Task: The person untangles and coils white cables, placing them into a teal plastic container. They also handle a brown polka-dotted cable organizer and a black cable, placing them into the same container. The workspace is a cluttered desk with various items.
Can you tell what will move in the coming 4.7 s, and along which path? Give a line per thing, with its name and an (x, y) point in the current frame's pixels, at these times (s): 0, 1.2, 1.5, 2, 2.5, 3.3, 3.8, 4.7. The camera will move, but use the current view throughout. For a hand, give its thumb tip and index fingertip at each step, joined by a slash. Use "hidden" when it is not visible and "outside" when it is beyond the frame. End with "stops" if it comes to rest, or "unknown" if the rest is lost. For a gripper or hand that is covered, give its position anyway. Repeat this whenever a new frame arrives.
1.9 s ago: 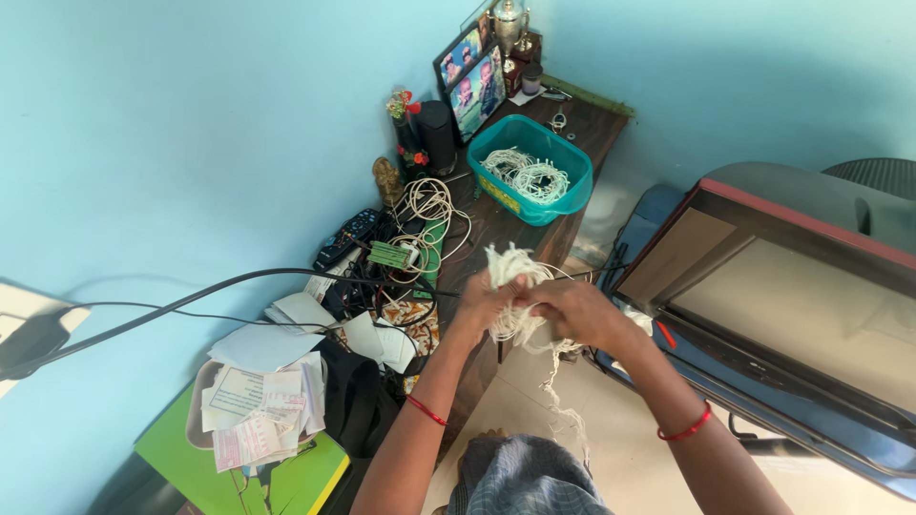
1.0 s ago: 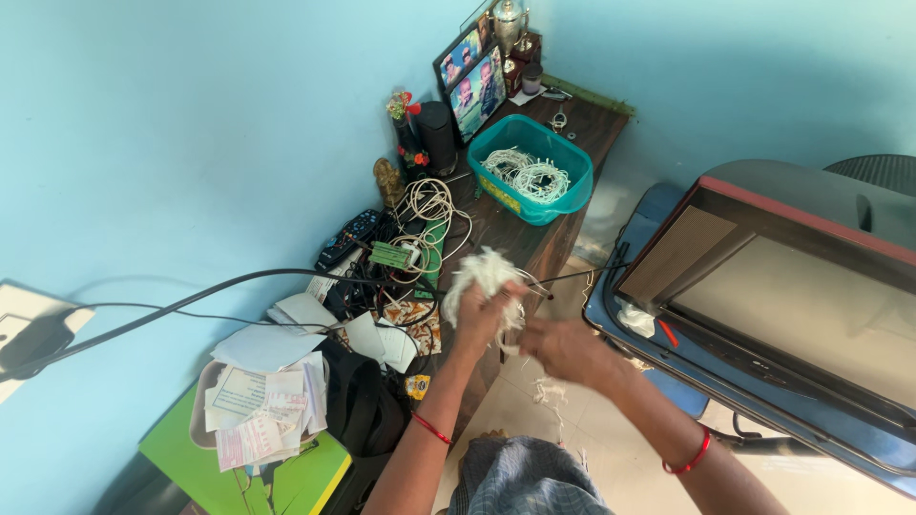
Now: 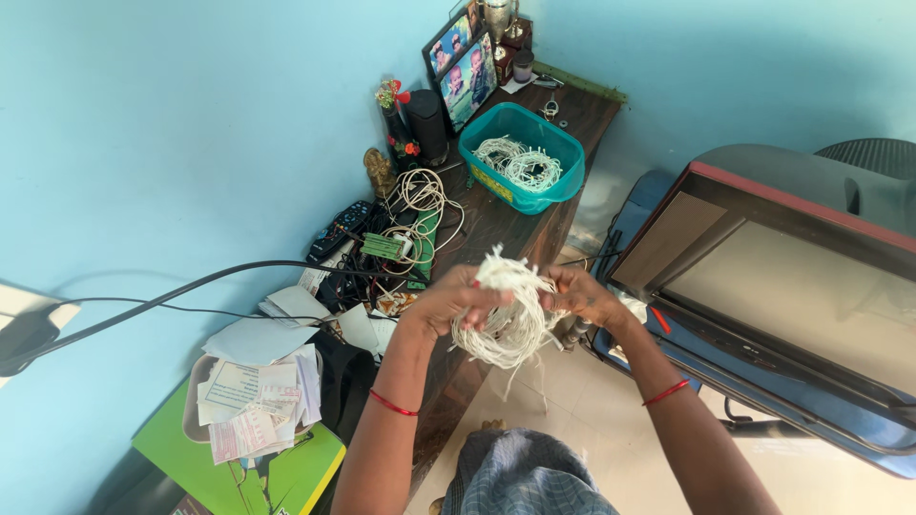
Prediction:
white string-light cable bundle: (504, 312) (529, 309) (507, 287) (469, 269) (522, 302) (484, 288) (473, 278) (506, 285)
left hand: (508, 299)/(508, 298) (538, 308)/(531, 297) (491, 275)/(497, 267) (495, 269)/(485, 255) (529, 306)/(524, 297) (494, 275)/(489, 280) (450, 242)/(448, 254) (516, 276)/(522, 276)
right hand: (543, 305)/(533, 290) (533, 270)/(537, 254) (553, 288)/(550, 286) (553, 336)/(548, 332) (534, 295)/(539, 269) (581, 270)/(575, 272) (561, 334)/(541, 319) (518, 298)/(520, 292)

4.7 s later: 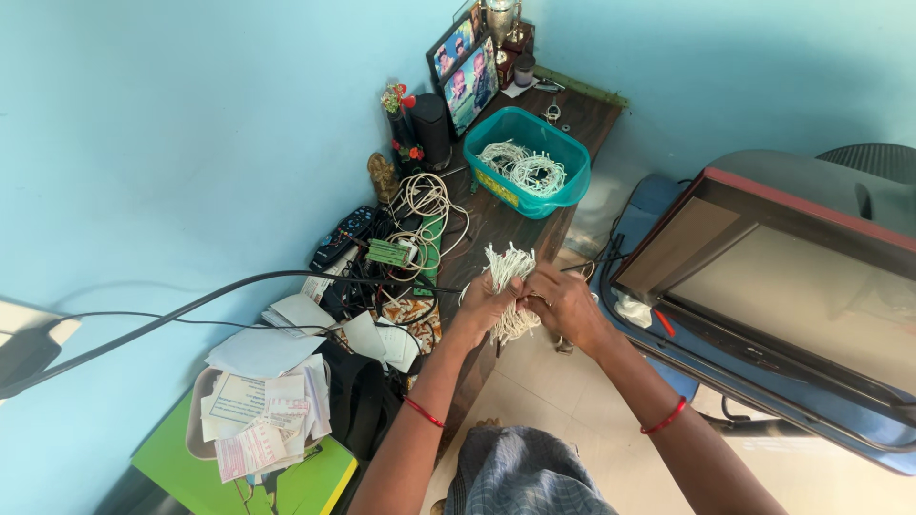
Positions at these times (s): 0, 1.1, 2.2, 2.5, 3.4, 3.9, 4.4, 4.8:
white string-light cable bundle: (511, 290) (522, 323) (533, 349) (534, 354) (493, 278) (496, 279) (490, 268) (486, 227)
left hand: (521, 281)/(526, 280) (537, 319)/(531, 311) (534, 349)/(537, 321) (534, 367)/(545, 337) (492, 267)/(477, 260) (499, 275)/(483, 265) (479, 264)/(473, 261) (475, 216)/(468, 214)
right hand: (525, 305)/(527, 298) (618, 261)/(601, 253) (592, 276)/(574, 260) (601, 249)/(589, 243) (536, 330)/(515, 325) (524, 326)/(519, 326) (515, 314)/(514, 311) (574, 286)/(582, 272)

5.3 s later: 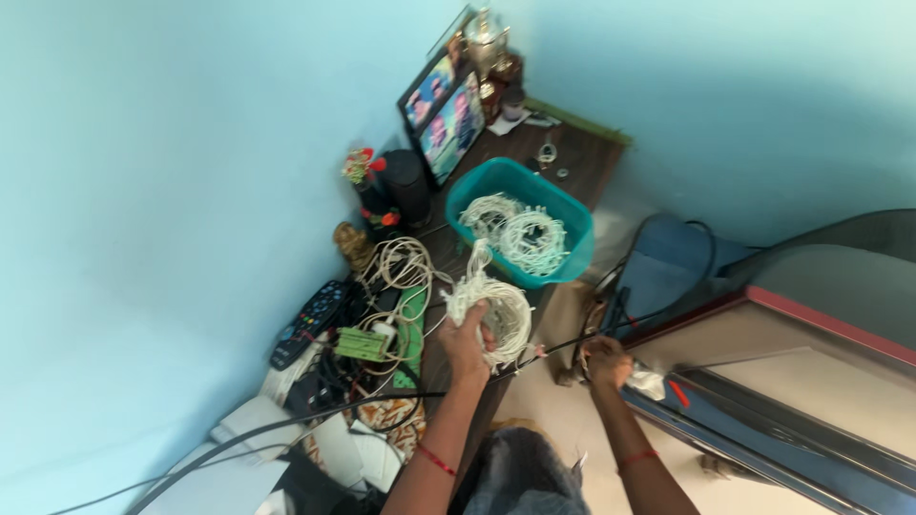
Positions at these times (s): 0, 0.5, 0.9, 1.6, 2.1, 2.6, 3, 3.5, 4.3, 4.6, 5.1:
brown dotted tie strip: (594, 340) (519, 321) (493, 320) (479, 305) (475, 296) (484, 275) (490, 318) stops
left hand: (481, 303)/(477, 306) (489, 300)/(487, 294) (489, 306)/(485, 300) (517, 337)/(496, 333) (513, 332)/(477, 312) (501, 313)/(484, 312) (489, 297)/(478, 303) (487, 296)/(484, 304) (489, 300)/(489, 309) (490, 296)/(487, 304) (487, 298)/(480, 300)
right hand: (593, 335)/(597, 333) (521, 321)/(519, 318) (497, 328)/(496, 334) (486, 303)/(470, 297) (500, 301)/(475, 296) (495, 272)/(480, 259) (498, 321)/(494, 317) (492, 323)/(488, 311) (488, 317)/(484, 320) stops

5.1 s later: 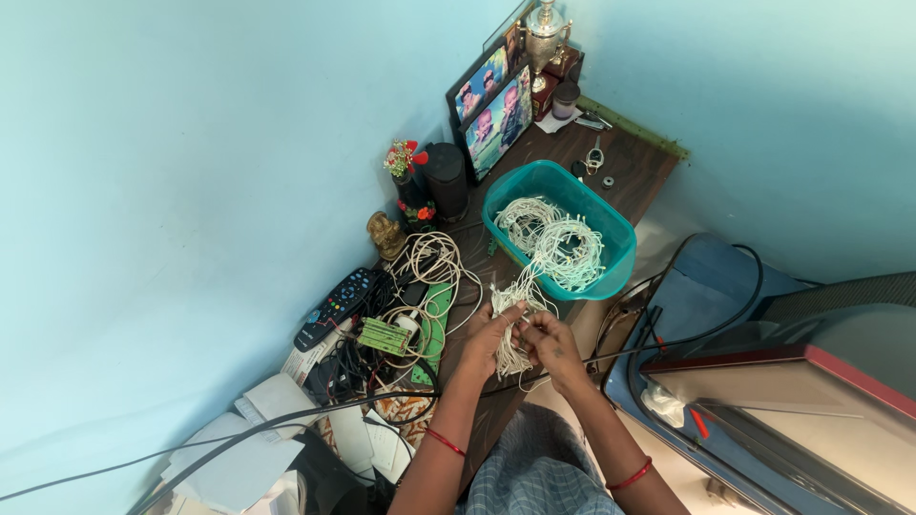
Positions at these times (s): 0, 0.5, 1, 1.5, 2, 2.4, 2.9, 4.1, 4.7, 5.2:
brown dotted tie strip: (524, 322) (521, 328) (511, 320) (520, 329) (527, 327) (546, 330) (522, 329) hidden hidden hidden
left hand: (524, 306)/(515, 306) (501, 298)/(500, 303) (507, 301)/(507, 308) (523, 306)/(519, 306) (525, 303)/(521, 305) (520, 300)/(514, 303) (523, 312)/(498, 301) (484, 321)/(488, 315) (481, 314)/(475, 305) (518, 334)/(507, 316)
right hand: (525, 325)/(524, 328) (526, 328)/(523, 326) (518, 323)/(513, 311) (529, 340)/(532, 344) (539, 332)/(537, 323) (542, 331)/(548, 332) (523, 337)/(522, 341) (520, 327)/(516, 338) (524, 325)/(519, 337) (529, 329)/(520, 325)

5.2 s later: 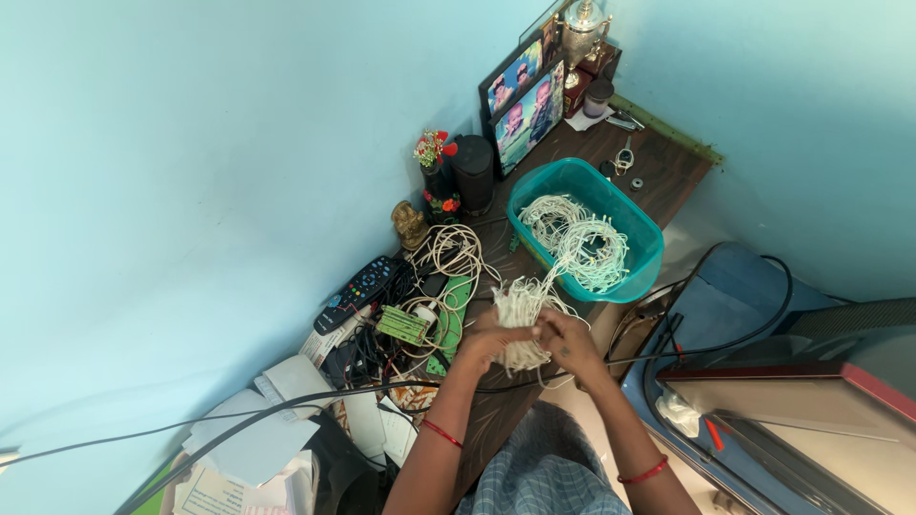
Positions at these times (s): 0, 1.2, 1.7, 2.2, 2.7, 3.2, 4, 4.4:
white string-light cable bundle: (522, 323) (529, 326) (526, 328) (523, 326) (534, 326) (536, 326) (543, 342) (550, 347)
left hand: (536, 332)/(525, 313) (539, 334)/(526, 314) (542, 341)/(527, 320) (548, 350)/(528, 315) (548, 369)/(528, 301) (531, 303)/(533, 306) (528, 317)/(529, 323) (516, 336)/(518, 325)
right hand: (547, 327)/(538, 323) (558, 328)/(555, 320) (545, 308)/(545, 295) (546, 315)/(549, 315) (558, 314)/(559, 316) (562, 329)/(563, 321) (529, 303)/(526, 303) (534, 307)/(521, 306)

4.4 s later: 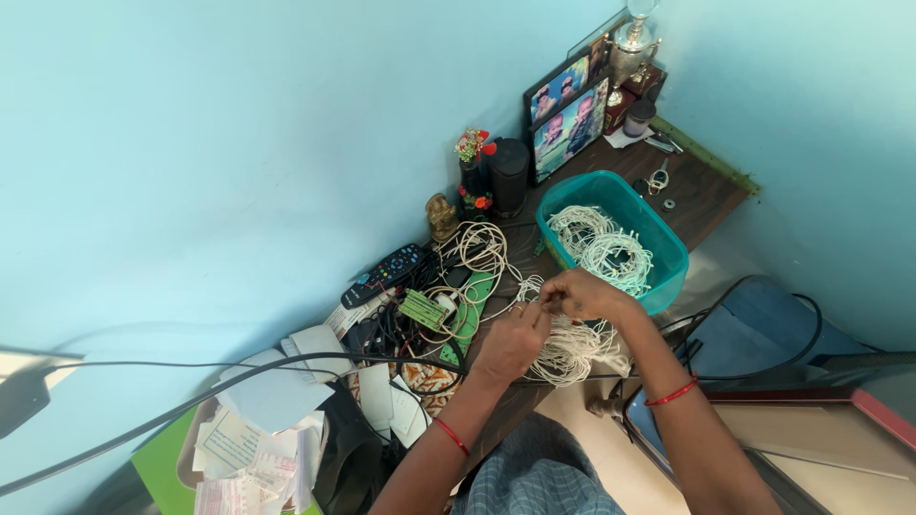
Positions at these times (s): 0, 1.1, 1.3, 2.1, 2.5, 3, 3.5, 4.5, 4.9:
white string-light cable bundle: (567, 346) (554, 341) (550, 336) (565, 329) (557, 328) (558, 301) (552, 308) (557, 306) (552, 293)
brown dotted tie strip: (551, 305) (552, 313) (552, 306) (569, 300) hidden hidden hidden hidden hidden
left hand: (536, 330)/(539, 320) (549, 312)/(550, 317) (528, 305)/(525, 306) (551, 308)/(554, 295) (549, 284)/(557, 281) (548, 331)/(551, 309) (540, 307)/(544, 302) (525, 282)/(536, 270) (529, 270)/(532, 261)
right hand: (556, 306)/(543, 304) (567, 325)/(559, 302) (580, 320)/(578, 307) (587, 313)/(581, 308) (584, 314)/(579, 310) (571, 312)/(576, 308) (567, 314)/(574, 311) (571, 312)/(576, 310) (575, 299)/(578, 299)

